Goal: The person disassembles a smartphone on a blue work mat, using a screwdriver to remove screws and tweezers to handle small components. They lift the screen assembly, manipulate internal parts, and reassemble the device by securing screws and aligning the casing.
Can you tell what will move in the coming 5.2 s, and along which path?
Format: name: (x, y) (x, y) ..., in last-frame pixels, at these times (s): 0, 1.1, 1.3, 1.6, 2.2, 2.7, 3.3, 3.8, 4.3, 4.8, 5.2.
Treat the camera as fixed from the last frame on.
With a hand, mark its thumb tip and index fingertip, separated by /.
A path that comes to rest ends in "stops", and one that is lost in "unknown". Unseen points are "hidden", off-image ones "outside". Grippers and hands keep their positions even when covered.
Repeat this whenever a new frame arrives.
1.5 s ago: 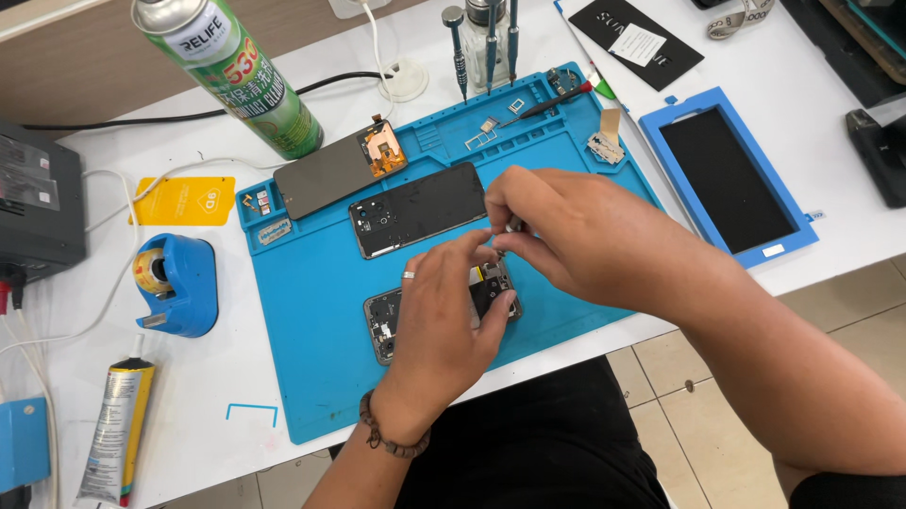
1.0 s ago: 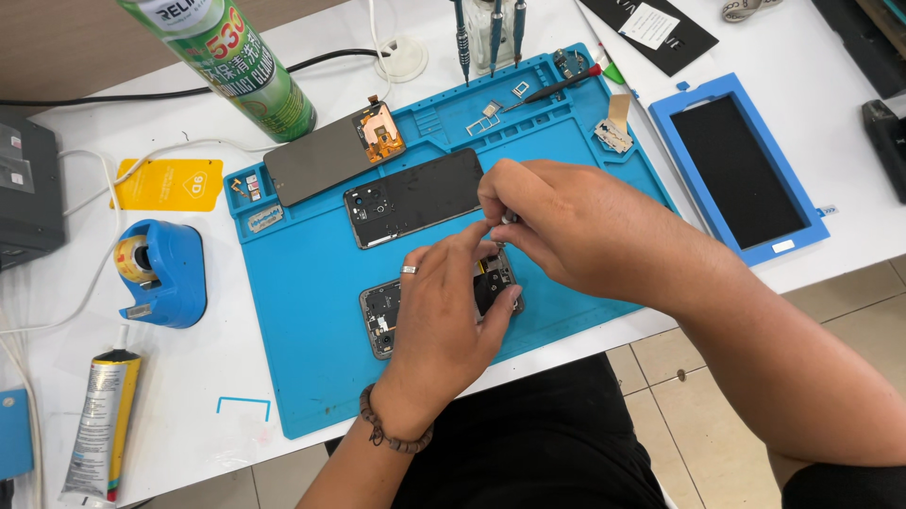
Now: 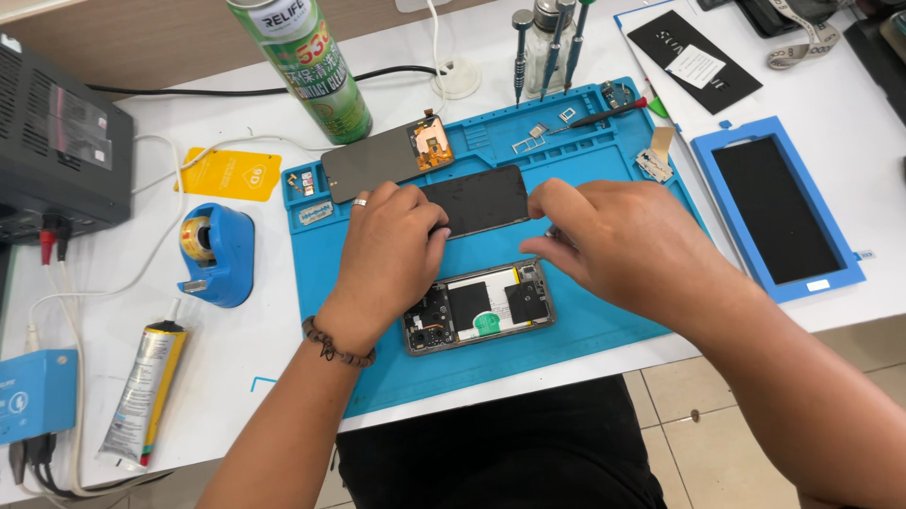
silver precision screwdriver: (552, 235) (545, 236) (547, 237) (548, 238) (548, 239) (569, 294) (526, 325) (568, 275) (553, 281) (564, 281) (556, 281)
left hand: (445, 232)/(444, 230) (448, 274)/(440, 250) (463, 321)/(441, 290) (449, 338)/(435, 319) (461, 345)/(448, 330) (457, 346)/(444, 332) (469, 338)/(452, 325) (555, 329)/(542, 269) (555, 327)/(537, 271) (425, 246)/(425, 229) (421, 232)/(428, 234)
right hand: (532, 251)/(545, 214) (533, 246)/(533, 211) (528, 252)/(541, 214) (528, 248)/(542, 214) (527, 251)/(535, 206) (544, 315)/(576, 262) (535, 346)/(552, 322) (567, 292)/(565, 276) (558, 288)/(555, 279) (536, 294)/(558, 264) (545, 293)/(549, 267)

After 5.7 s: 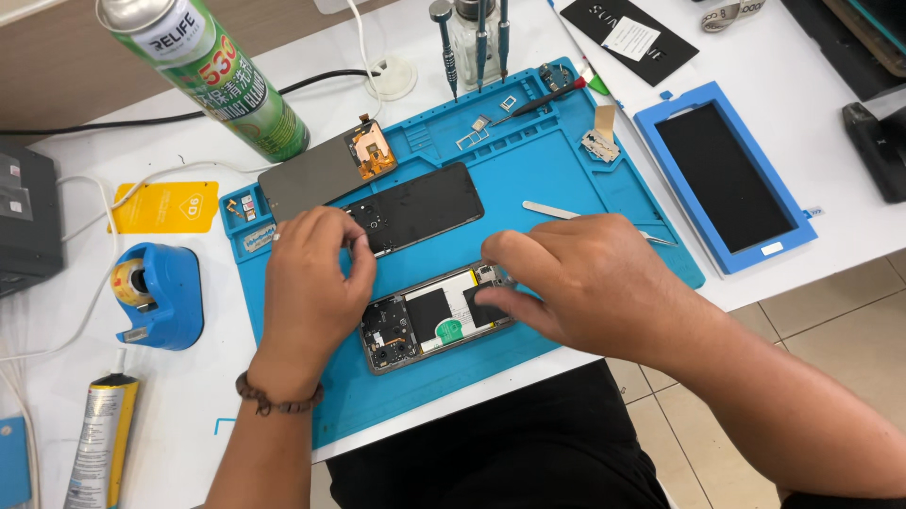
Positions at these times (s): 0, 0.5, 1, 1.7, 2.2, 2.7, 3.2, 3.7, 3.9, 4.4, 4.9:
silver precision screwdriver: (501, 276) (520, 272) (534, 302) (519, 300) (514, 313) (515, 307) (528, 302) (526, 300) (516, 306) (528, 299) (543, 292)
left hand: (360, 240)/(358, 246) (451, 337)/(423, 313) (432, 340)/(406, 320) (521, 344)/(505, 299) (518, 344)/(501, 306) (439, 307)/(433, 277) (377, 255)/(379, 245) (385, 249)/(381, 257) (381, 247)/(379, 260) (377, 250)/(373, 251) (377, 254)/(374, 254)
right hand: (486, 288)/(499, 263) (501, 283)/(505, 257) (512, 320)/(557, 280) (513, 315)/(515, 299) (521, 322)/(507, 310) (504, 335)/(516, 291) (499, 315)/(517, 293) (511, 312)/(510, 288) (506, 320)/(502, 290) (506, 305)/(509, 287) (526, 309)/(530, 275)

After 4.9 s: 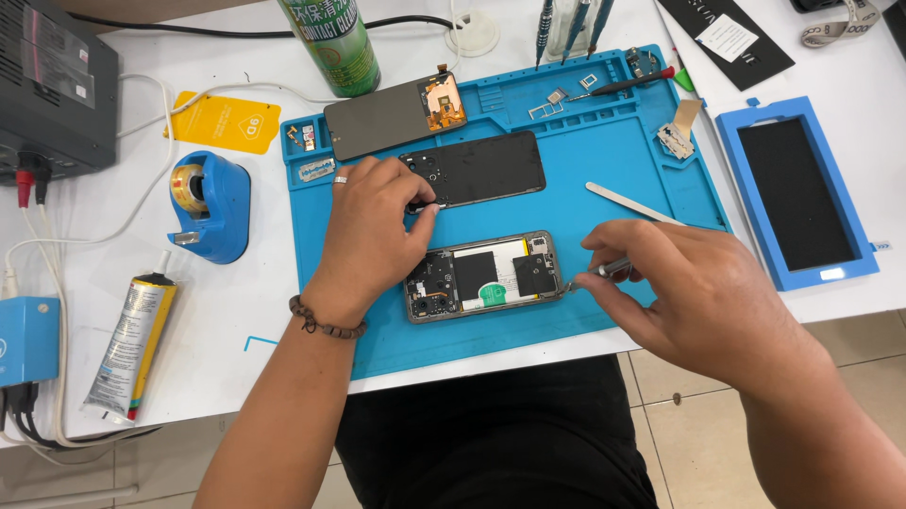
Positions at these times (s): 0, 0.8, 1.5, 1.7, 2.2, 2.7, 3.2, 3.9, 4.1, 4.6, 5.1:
silver precision screwdriver: (610, 269) (675, 255) (629, 314) (601, 320) (577, 278) (559, 283) (565, 282) (568, 281) (567, 280) (580, 279) (577, 279)
left hand: (435, 206)/(431, 205) (457, 277)/(443, 262) (498, 323)/(471, 297) (517, 323)/(498, 301) (555, 328)/(547, 286) (553, 327)/(545, 288) (414, 190)/(415, 175) (421, 169)/(416, 178) (415, 169)/(409, 178) (384, 209)/(376, 207) (398, 296)/(393, 275)
right hand: (588, 283)/(600, 249) (658, 247)/(716, 224) (612, 332)/(663, 297) (606, 343)/(633, 327) (569, 295)/(569, 277) (552, 299)/(556, 276) (547, 306)/(562, 265) (552, 289)/(558, 265) (546, 298)/(562, 263) (547, 289)/(571, 267) (558, 283)/(564, 267)

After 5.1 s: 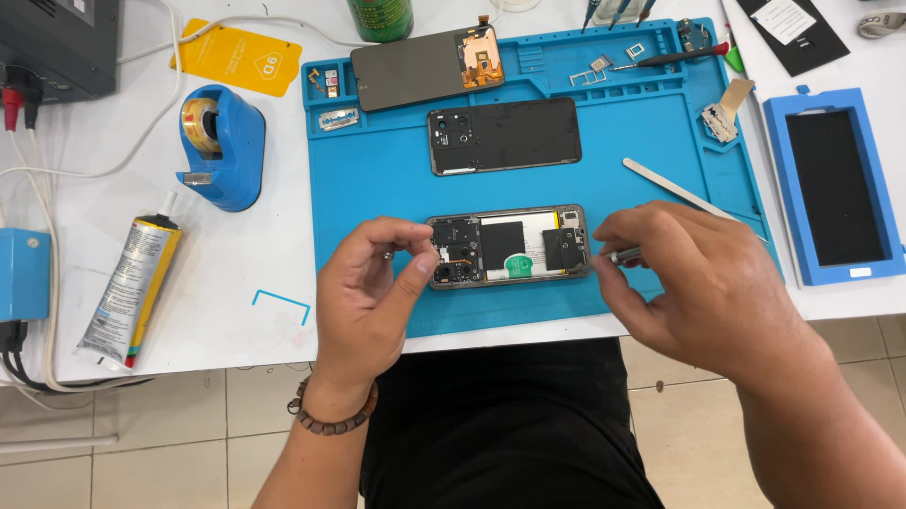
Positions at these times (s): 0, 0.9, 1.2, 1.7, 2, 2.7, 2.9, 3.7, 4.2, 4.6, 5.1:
silver precision screwdriver: (624, 254) (603, 275) (598, 274) (494, 193) (487, 188) (488, 189) (485, 195) (495, 181) (495, 186) (487, 192) (486, 186)
left hand: (432, 258)/(428, 235) (474, 297)/(458, 262) (475, 289)/(456, 255) (480, 259)/(472, 202) (481, 257)/(471, 194) (424, 190)/(425, 159) (449, 153)/(446, 144) (442, 147)/(453, 142) (415, 153)/(416, 151) (408, 251)/(390, 232) (396, 260)/(380, 242)
right hand: (601, 258)/(613, 241) (585, 289)/(644, 261) (575, 290)/(632, 268) (493, 211)/(479, 188) (488, 205)/(470, 182) (478, 204)/(476, 179) (471, 212)/(484, 172) (474, 200)/(480, 165) (482, 201)/(481, 174) (465, 206)/(467, 167) (465, 199)/(468, 160)

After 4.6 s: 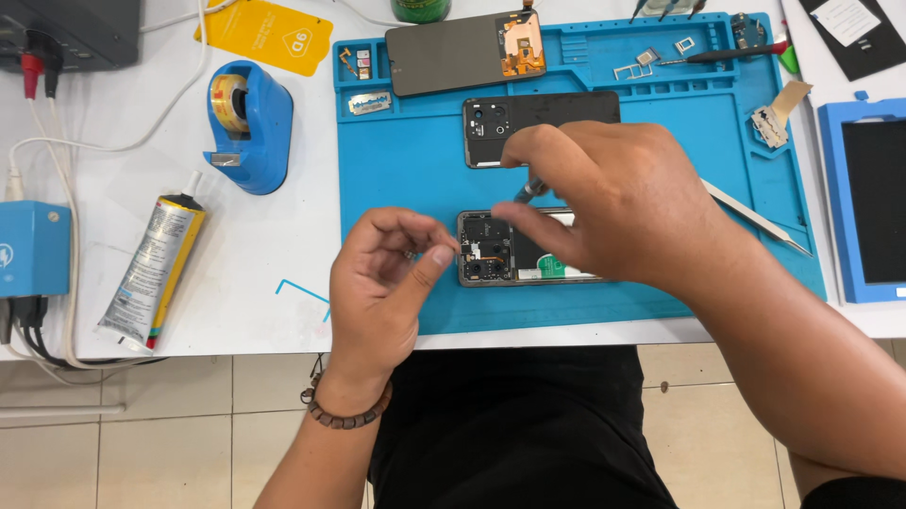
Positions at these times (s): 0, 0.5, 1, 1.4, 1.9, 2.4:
silver precision screwdriver: (532, 189) (532, 183) (530, 183) (558, 199) (504, 234) (482, 173)
left hand: (446, 247)/(429, 227) (434, 256)/(417, 236) (438, 257)/(422, 238) (442, 260)/(426, 238) (440, 249)/(419, 232) (454, 238)/(448, 187)
right hand: (507, 202)/(514, 162) (506, 195)/(516, 155) (507, 201)/(512, 153) (515, 231)/(567, 156) (505, 255)/(536, 228) (474, 201)/(469, 171)

